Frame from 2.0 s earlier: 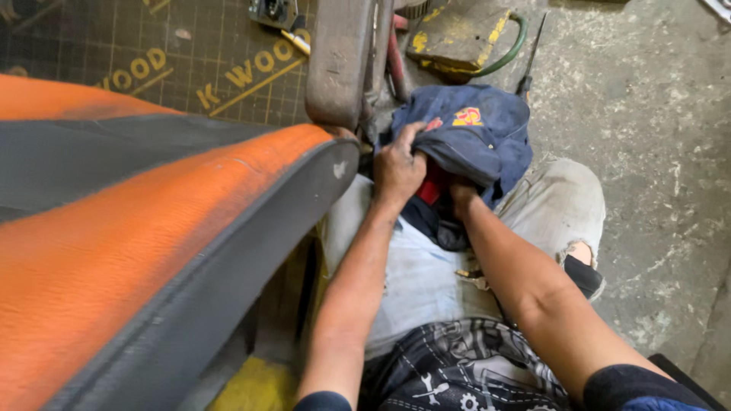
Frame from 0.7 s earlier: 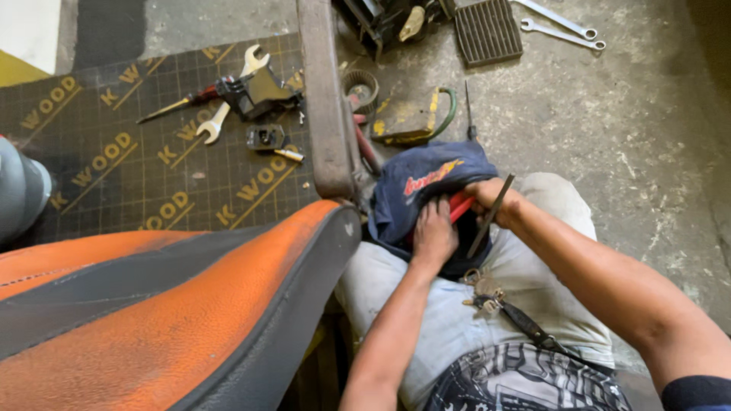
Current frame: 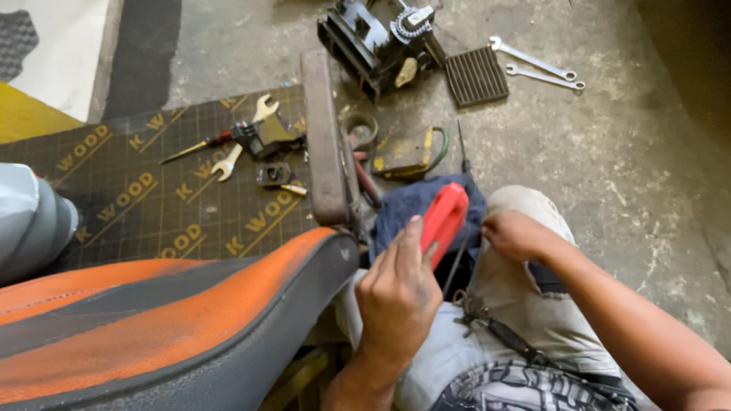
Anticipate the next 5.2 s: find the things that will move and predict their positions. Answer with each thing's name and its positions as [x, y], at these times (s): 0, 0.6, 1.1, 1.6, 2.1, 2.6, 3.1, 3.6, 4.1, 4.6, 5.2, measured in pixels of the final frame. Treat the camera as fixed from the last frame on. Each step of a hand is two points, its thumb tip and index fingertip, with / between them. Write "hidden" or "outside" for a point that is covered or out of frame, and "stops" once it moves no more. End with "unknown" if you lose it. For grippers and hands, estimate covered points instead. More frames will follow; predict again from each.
red plastic bit set case: [441, 226] [540, 79] [518, 100] [523, 106] [518, 122] [506, 130] [515, 128] [512, 110] [515, 96] [507, 94] [507, 94]
left hand: [418, 254]/[413, 220] [362, 94]/[345, 73] unknown
right hand: [479, 232]/[480, 231] [542, 78]/[535, 72] [519, 107]/[502, 114] [527, 102]/[526, 106] [487, 116]/[478, 117] [544, 143]/[529, 154] [548, 133]/[543, 146] [516, 97]/[520, 82] [474, 152]/[465, 151] [478, 150]/[469, 151] [474, 147]/[464, 146]

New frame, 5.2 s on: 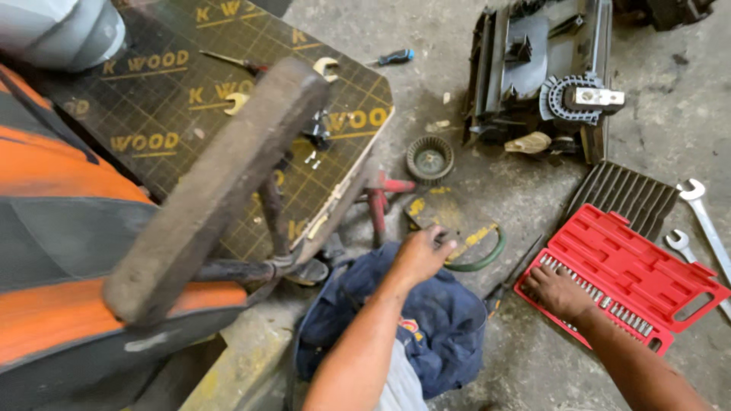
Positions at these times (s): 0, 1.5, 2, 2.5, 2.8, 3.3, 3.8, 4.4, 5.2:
large silver combination wrench: [710, 232] [710, 232] [710, 232] [709, 261] [700, 261] outside [664, 83] [647, 94] [728, 261]
medium silver combination wrench: [685, 249] [685, 249] [685, 249] [685, 249] [685, 249] [685, 249] hidden hidden [685, 188]
steel driver bit: hidden [589, 94] [578, 94] [568, 94] [572, 96] [579, 97] stops
left hand: [453, 244]/[445, 235] [557, 129]/[555, 116] [584, 108]/[573, 92] [577, 107]/[578, 94] [582, 109]/[582, 95] [583, 107]/[583, 94] [586, 107]/[585, 93] [586, 104]/[586, 91] [562, 105]/[577, 86]
right hand: [529, 294]/[522, 281] [597, 96]/[600, 79] [667, 142]/[673, 117] [722, 334]/[730, 311] [702, 342]/[709, 311] [730, 248]/outside [661, 152]/[661, 103] [649, 160]/[646, 115] [659, 236]/[673, 233]

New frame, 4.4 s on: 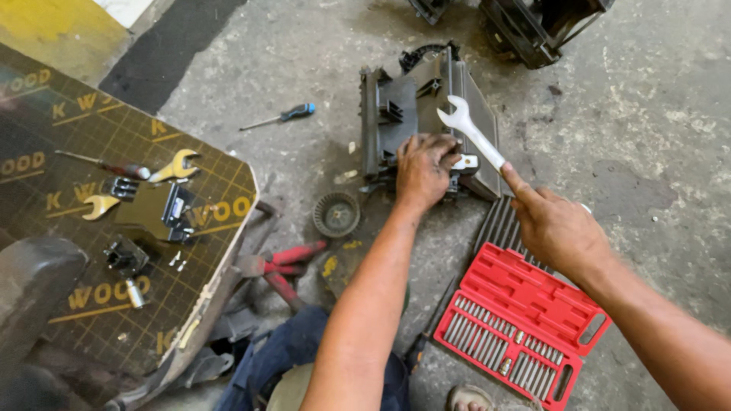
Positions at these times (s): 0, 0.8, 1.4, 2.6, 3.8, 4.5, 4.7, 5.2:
navy blue backpack: [299, 354] [299, 354] [299, 354] outside outside stops
large silver combination wrench: [493, 154] [609, 289] stops
medium silver combination wrench: hidden [563, 221] [503, 309] hidden [551, 382] hidden hidden hidden
T-handle socket wrench: hidden hidden hidden [278, 360] [573, 90] [628, 79] [546, 130] [246, 342]
steel driver bit: [456, 144] [457, 144] hidden hidden hidden [439, 133] stops
left hand: [458, 156]/[456, 143] [438, 158]/[446, 139] [347, 303]/[343, 290] [267, 373]/[262, 379] [301, 186]/[287, 193] [58, 112]/[69, 132] [48, 87]/[79, 123] [213, 391]/[216, 367]
right hand: [515, 209]/[505, 167] [551, 268]/[565, 262] [515, 327]/[522, 318] [333, 386]/[325, 369] [662, 52]/[643, 34] outside [619, 75]/[619, 78] [263, 322]/[255, 318]

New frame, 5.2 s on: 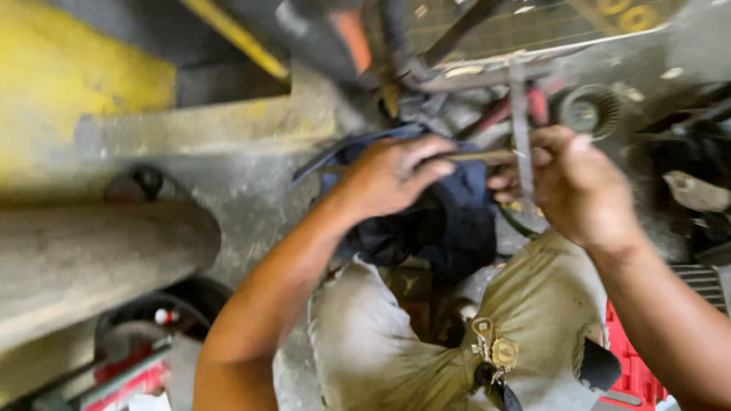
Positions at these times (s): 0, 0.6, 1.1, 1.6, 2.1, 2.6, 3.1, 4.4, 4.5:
navy blue backpack: [417, 217] [390, 189] [402, 201] [390, 189] [388, 194] [400, 197] [404, 200] [351, 207] [351, 207]
T-handle socket wrench: [463, 158] [350, 221] [352, 211] stops
left hand: [453, 172]/[453, 155] [368, 217]/[366, 220] [412, 263]/[414, 264] [383, 233]/[384, 222] [294, 201]/[293, 189] [352, 208]/[351, 197] [382, 111]/[378, 93] [452, 216]/[469, 200] [445, 218]/[461, 203]
right hand: [531, 173]/[513, 159] [483, 184]/[476, 153] [476, 216]/[471, 192] [489, 200]/[490, 170] [459, 206]/[460, 182] [458, 196]/[468, 173] [473, 194]/[482, 168] [604, 191]/[597, 176] [607, 190]/[600, 177]

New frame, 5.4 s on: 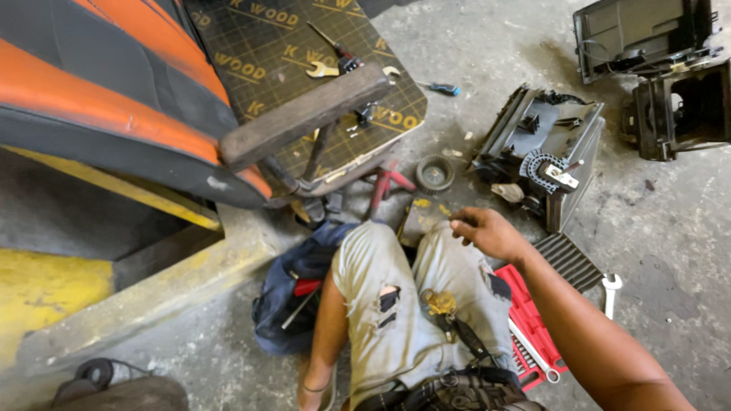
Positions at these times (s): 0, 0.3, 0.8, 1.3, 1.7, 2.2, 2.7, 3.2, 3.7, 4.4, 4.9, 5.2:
black plastic evaporator housing: [539, 154] [539, 154] [539, 154] [539, 154] [539, 154] [539, 154] [539, 154] [539, 154] [539, 154] [515, 157] stops
small silver wrench: hidden hidden hidden [421, 242] [545, 208] [574, 177] [563, 182] [563, 184] [567, 190] [571, 194] [565, 189] [559, 185]
steel driver bit: [573, 166] [573, 166] [573, 166] [573, 166] [573, 166] [573, 171] [573, 176] [572, 175] [576, 178] [578, 185] [573, 182] [566, 179]
worn yellow block stool with green handle: [425, 219] [425, 219] [425, 219] [425, 219] [425, 219] [425, 219] [425, 219] [425, 219] [418, 246] [426, 219] stops
left hand: [353, 272]/[359, 261] [346, 277]/[352, 267] [328, 306]/[330, 296] [410, 275]/[415, 269] [455, 302]/[452, 290] [402, 279]/[401, 269] [406, 235]/[401, 226] [443, 223]/[441, 213] [436, 289]/[435, 283] [555, 209]/[565, 169] [563, 193]/[564, 182] [561, 191]/[559, 180]
right hand: [453, 225]/[451, 226] [451, 227]/[449, 225] [444, 229]/[441, 227] [441, 238]/[426, 235] [543, 217]/[534, 207] [577, 174]/[577, 164] [560, 187]/[553, 177] [558, 188]/[554, 177] [563, 191]/[561, 182] [565, 191]/[560, 187] [561, 186]/[563, 184] [558, 187]/[560, 181]

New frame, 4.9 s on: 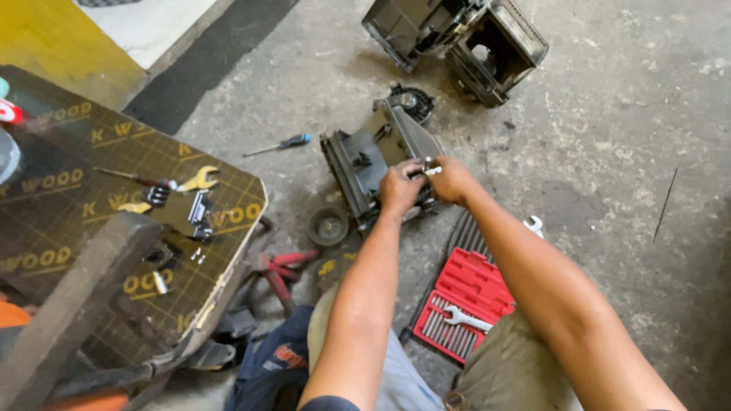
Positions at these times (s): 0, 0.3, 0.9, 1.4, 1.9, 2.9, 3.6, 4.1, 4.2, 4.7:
black plastic evaporator housing: [379, 163] [378, 163] [372, 166] [370, 163] [373, 167] [399, 152] [406, 198] [403, 200] [394, 199] [398, 192]
small silver wrench: [427, 170] [419, 171] [429, 163] [439, 160] hidden hidden [448, 200] [458, 164] [459, 166] [465, 176]
left hand: [428, 174]/[424, 164] [425, 174]/[419, 164] [433, 173]/[424, 164] [445, 200]/[429, 158] [431, 199]/[428, 161] [407, 198]/[418, 156] [429, 240]/[442, 197] [461, 209]/[456, 197] [461, 208]/[458, 194] [449, 206]/[438, 193]
right hand: [422, 171]/[424, 167] [419, 174]/[418, 166] [431, 167]/[431, 157] [436, 162]/[442, 157] [426, 164]/[438, 166] [416, 171]/[427, 163] [452, 209]/[456, 199] [448, 150]/[447, 132] [402, 159]/[401, 150] [464, 186]/[467, 186]

